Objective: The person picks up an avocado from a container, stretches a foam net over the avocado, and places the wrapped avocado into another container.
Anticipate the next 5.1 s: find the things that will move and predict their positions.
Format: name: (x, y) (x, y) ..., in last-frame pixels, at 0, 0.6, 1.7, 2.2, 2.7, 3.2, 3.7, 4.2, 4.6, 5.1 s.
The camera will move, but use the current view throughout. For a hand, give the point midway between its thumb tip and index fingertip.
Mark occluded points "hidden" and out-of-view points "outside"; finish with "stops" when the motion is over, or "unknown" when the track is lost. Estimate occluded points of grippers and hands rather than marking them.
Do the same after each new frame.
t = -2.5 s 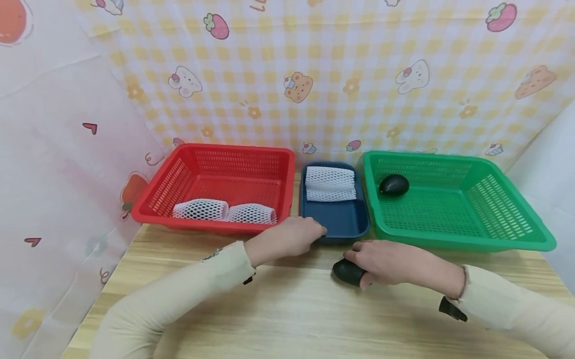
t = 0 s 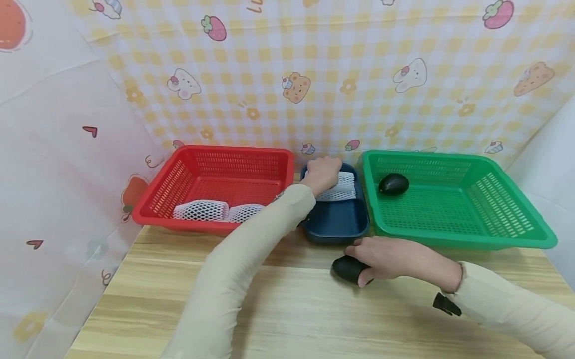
white foam net sleeve: (339, 181) (340, 180) (334, 190) (331, 206) (313, 221) (317, 219) (310, 214) (316, 211) (320, 209) (322, 212)
left hand: (335, 175) (335, 173) (330, 185) (325, 199) (308, 217) (310, 211) (303, 206) (308, 201) (315, 197) (316, 199)
right hand: (351, 275) (350, 276) (350, 275) (350, 274) (347, 272) (348, 265) (350, 250) (352, 221) (349, 222) (354, 222)

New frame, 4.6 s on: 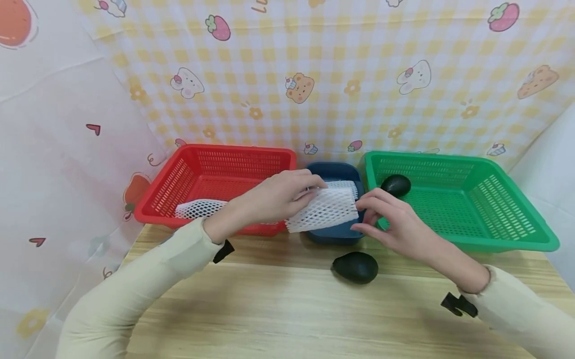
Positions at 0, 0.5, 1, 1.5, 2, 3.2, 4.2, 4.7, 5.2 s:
dark avocado: (356, 267) (356, 267) (356, 267) (356, 267) (356, 267) (355, 267) (354, 270) (355, 268) (365, 248)
white foam net sleeve: (323, 209) (325, 213) (334, 211) (327, 209) (317, 223) (313, 208) stops
left hand: (318, 198) (319, 200) (299, 214) (290, 202) (285, 195) (281, 199) (282, 208) stops
right hand: (352, 223) (358, 223) (367, 215) (360, 224) (345, 265) (355, 268) (350, 275) (352, 271) (361, 252)

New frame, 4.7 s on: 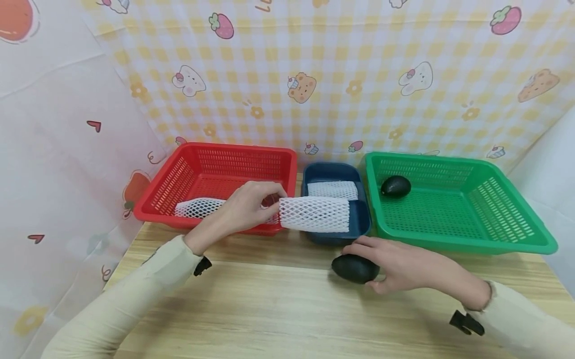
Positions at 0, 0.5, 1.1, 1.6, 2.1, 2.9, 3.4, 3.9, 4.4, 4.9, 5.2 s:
dark avocado: (356, 268) (366, 249) (378, 226) (383, 217) (374, 218) (360, 218) (359, 217) (359, 217) (358, 219) (354, 218) (351, 216)
white foam net sleeve: (314, 213) (313, 212) (313, 213) (314, 214) (315, 214) (319, 216) (320, 197) (325, 203) (328, 217) stops
left hand: (282, 208) (280, 206) (281, 207) (281, 207) (282, 208) (287, 210) (310, 202) (323, 209) (331, 221) stops
right hand: (352, 272) (362, 252) (374, 230) (380, 221) (372, 221) (352, 220) stops

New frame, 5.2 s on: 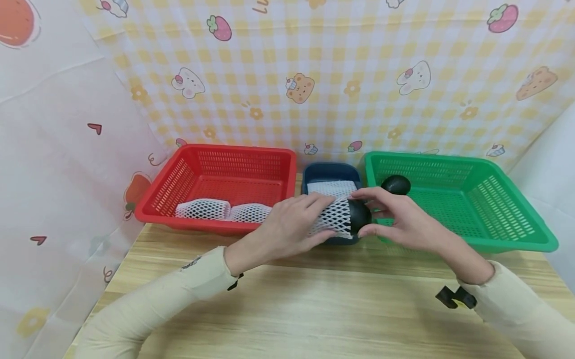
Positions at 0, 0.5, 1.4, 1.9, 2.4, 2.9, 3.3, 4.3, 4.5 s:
dark avocado: (349, 215) (347, 218) (339, 218) (336, 220) (329, 219) (326, 221) stops
right hand: (354, 217) (354, 221) (353, 221) (351, 221) (348, 222) (345, 223) (343, 223) (348, 206) (335, 209)

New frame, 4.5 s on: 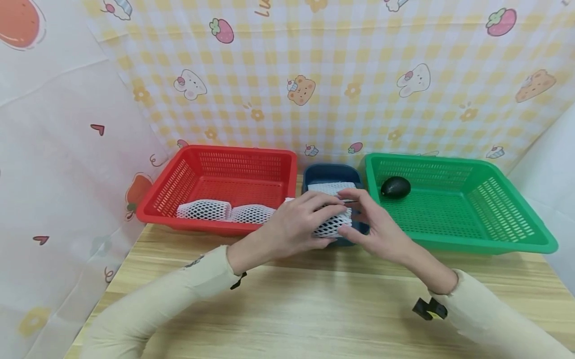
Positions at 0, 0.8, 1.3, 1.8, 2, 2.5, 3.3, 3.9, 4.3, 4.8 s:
dark avocado: (323, 220) (323, 211) (320, 208) (319, 210) (311, 208) (283, 191) (252, 176) (246, 172) (247, 169) (256, 176)
white foam net sleeve: (326, 221) (327, 211) (323, 208) (321, 210) (312, 208) (285, 191) (256, 177) (251, 173) (252, 170) (260, 176)
left hand: (339, 227) (327, 214) (318, 210) (319, 211) (311, 209) (284, 195) (255, 176) (248, 174) (248, 172) (255, 177)
right hand: (336, 210) (333, 208) (334, 206) (336, 210) (346, 210) (376, 217) (381, 236) stops

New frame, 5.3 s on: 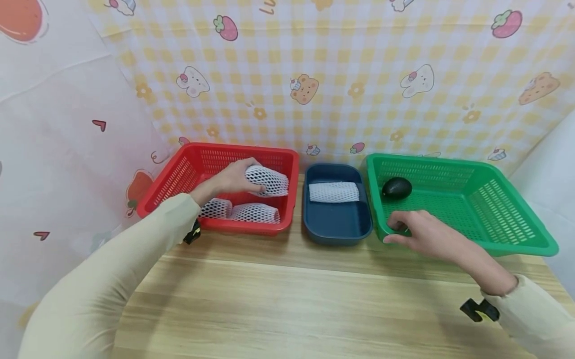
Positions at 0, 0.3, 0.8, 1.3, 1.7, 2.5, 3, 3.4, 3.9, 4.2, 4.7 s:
left hand: (259, 181) (260, 182) (261, 188) (266, 185) (289, 190) (331, 243) stops
right hand: (384, 240) (385, 240) (385, 240) (385, 240) (386, 240) (387, 240) (386, 241) (390, 242) (403, 212) (406, 195) (394, 188)

